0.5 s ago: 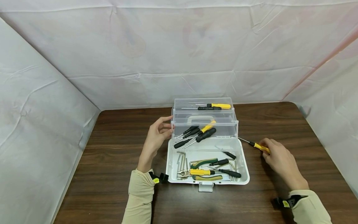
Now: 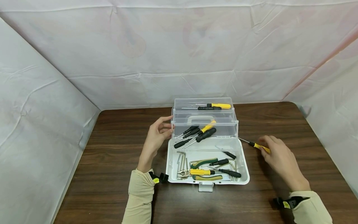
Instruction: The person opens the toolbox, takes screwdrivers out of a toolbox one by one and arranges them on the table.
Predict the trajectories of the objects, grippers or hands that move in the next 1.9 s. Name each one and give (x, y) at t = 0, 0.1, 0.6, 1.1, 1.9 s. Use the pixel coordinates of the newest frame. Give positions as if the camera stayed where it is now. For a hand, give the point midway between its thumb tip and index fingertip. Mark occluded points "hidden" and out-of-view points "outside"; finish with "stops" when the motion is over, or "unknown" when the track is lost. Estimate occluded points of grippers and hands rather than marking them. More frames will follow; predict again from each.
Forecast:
right hand: (261, 146) (261, 144) (252, 141) (236, 139) (210, 138)

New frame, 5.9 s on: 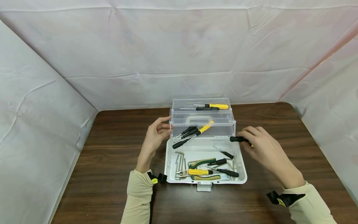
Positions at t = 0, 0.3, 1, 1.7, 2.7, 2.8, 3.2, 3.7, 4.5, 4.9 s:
large black screwdriver: (233, 139) (238, 139) (246, 141) (253, 142) (261, 150) (261, 152) (258, 155) stops
right hand: (241, 140) (246, 141) (254, 144) (262, 146) (269, 154) (270, 156) (267, 159) (264, 161) stops

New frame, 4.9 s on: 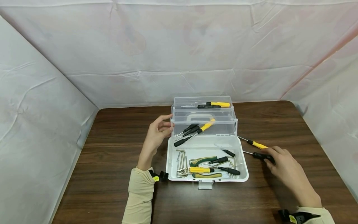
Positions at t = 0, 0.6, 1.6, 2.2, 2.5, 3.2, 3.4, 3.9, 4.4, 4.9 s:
right hand: (264, 157) (261, 153) (242, 156) (227, 162) (225, 166) (222, 171) stops

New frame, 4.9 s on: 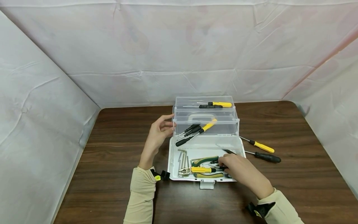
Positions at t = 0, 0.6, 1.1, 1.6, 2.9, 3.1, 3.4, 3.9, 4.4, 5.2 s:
medium black screwdriver: (223, 168) (220, 164) (221, 162) (222, 160) (247, 152) (251, 152) (257, 153) (261, 157) (263, 160) (260, 163)
right hand: (222, 172) (220, 166) (218, 164) (220, 164) (247, 154) (252, 154) (258, 155) (262, 158) (262, 162) (260, 164)

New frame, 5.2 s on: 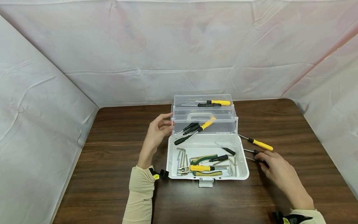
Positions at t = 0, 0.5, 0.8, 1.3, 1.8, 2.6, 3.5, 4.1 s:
right hand: (258, 162) (257, 164) (257, 163) (255, 161) (256, 157) (254, 153) (233, 158) (222, 161)

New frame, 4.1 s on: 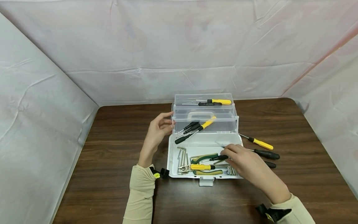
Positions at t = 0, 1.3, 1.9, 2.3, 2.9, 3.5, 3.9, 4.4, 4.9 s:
small black screwdriver: (216, 159) (216, 159) (217, 160) (216, 160) (219, 159) (235, 155) (246, 153) (262, 155) (268, 165)
right hand: (223, 160) (218, 163) (218, 162) (218, 162) (222, 161) (239, 158) (252, 156) (267, 159) (271, 169)

